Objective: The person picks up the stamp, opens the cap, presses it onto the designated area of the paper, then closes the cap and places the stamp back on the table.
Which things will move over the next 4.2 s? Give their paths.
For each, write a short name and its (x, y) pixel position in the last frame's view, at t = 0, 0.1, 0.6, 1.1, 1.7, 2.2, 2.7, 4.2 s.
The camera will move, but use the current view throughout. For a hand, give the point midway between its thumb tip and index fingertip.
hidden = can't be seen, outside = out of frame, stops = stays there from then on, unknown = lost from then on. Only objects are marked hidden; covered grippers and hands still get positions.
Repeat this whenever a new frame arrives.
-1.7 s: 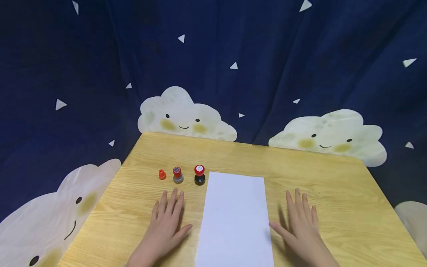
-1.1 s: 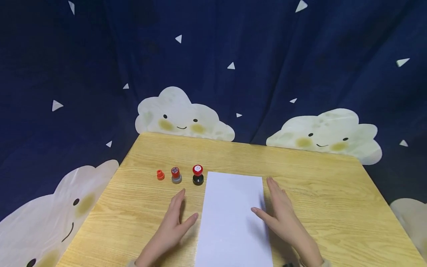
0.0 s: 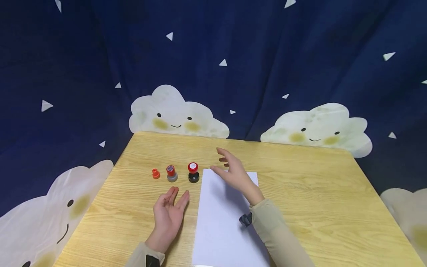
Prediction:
large red-topped stamp with black base: (193, 172) (193, 172) (193, 172) (193, 172) (190, 171) (190, 172) (191, 173) (202, 205)
left hand: (173, 191) (174, 190) (172, 188) (175, 182) (182, 182) (183, 182) (184, 181) (197, 201)
right hand: (215, 158) (211, 156) (189, 158) (182, 164) (189, 172) (192, 175) (191, 174) (195, 207)

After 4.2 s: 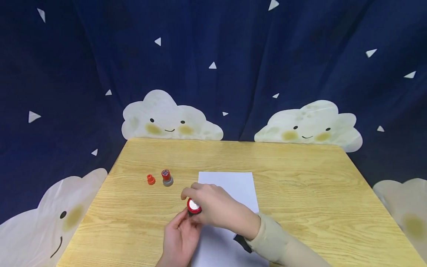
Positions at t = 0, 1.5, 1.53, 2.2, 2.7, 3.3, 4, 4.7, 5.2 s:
large red-topped stamp with black base: (194, 207) (204, 232) (204, 232) (204, 230) (211, 215) (212, 179) (209, 181) stops
left hand: (193, 204) (204, 228) (204, 227) (204, 226) (207, 228) stops
right hand: (190, 210) (202, 233) (202, 233) (202, 231) (208, 214) (211, 177) (209, 178) (210, 175) (212, 181)

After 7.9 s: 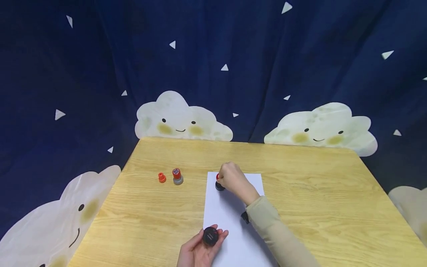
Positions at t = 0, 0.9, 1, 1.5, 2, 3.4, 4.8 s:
large red-topped stamp with black base: (219, 182) (219, 181) (219, 181) (221, 178) (224, 171) (214, 211) (215, 217)
round black stamp cap: (210, 236) (211, 234) (211, 235) (210, 234) (211, 230) (210, 224) (208, 228)
left hand: (213, 227) (213, 226) (213, 226) (213, 226) (212, 223) (209, 215) (209, 219)
right hand: (223, 182) (223, 182) (223, 181) (224, 177) (227, 171) (217, 210) (209, 218)

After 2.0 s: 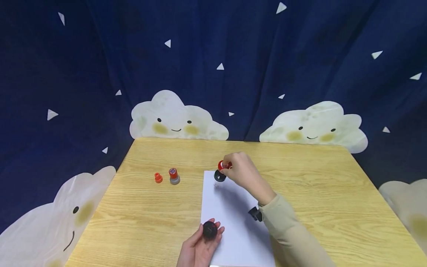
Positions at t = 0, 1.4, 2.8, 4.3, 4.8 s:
large red-topped stamp with black base: (222, 171) (213, 210) (214, 216) (215, 217) (226, 214)
left hand: (210, 222) (207, 215) (208, 218) (209, 217) (214, 214)
right hand: (224, 170) (216, 209) (208, 217) (208, 220) (220, 216)

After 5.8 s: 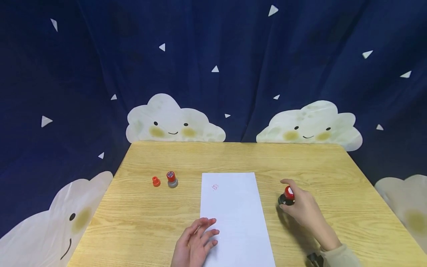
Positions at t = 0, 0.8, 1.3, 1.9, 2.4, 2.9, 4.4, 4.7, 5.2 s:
large red-topped stamp with black base: (288, 196) (300, 182) (301, 179) stops
left hand: (204, 221) (204, 222) (202, 222) (192, 217) (177, 204) (168, 198) (164, 200) stops
right hand: (282, 193) (298, 179) (299, 176) (298, 172) (294, 168) (260, 161) (174, 172) (168, 175) (169, 178)

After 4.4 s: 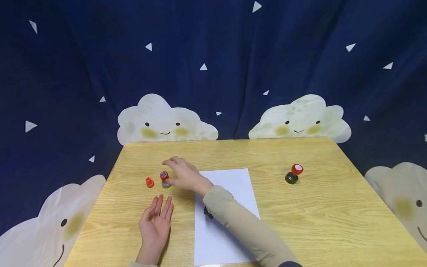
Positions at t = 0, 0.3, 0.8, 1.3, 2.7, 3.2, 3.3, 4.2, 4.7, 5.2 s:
medium red stamp with grey base: (165, 179) (164, 179) (163, 180) (164, 180) (164, 196) (178, 205) (180, 208) (193, 223) stops
left hand: (158, 200) (158, 200) (157, 198) (158, 197) (164, 195) (175, 206) (178, 209) (190, 224) stops
right hand: (167, 172) (161, 175) (162, 178) (164, 180) (164, 195) (180, 209) (182, 212) (193, 227) stops

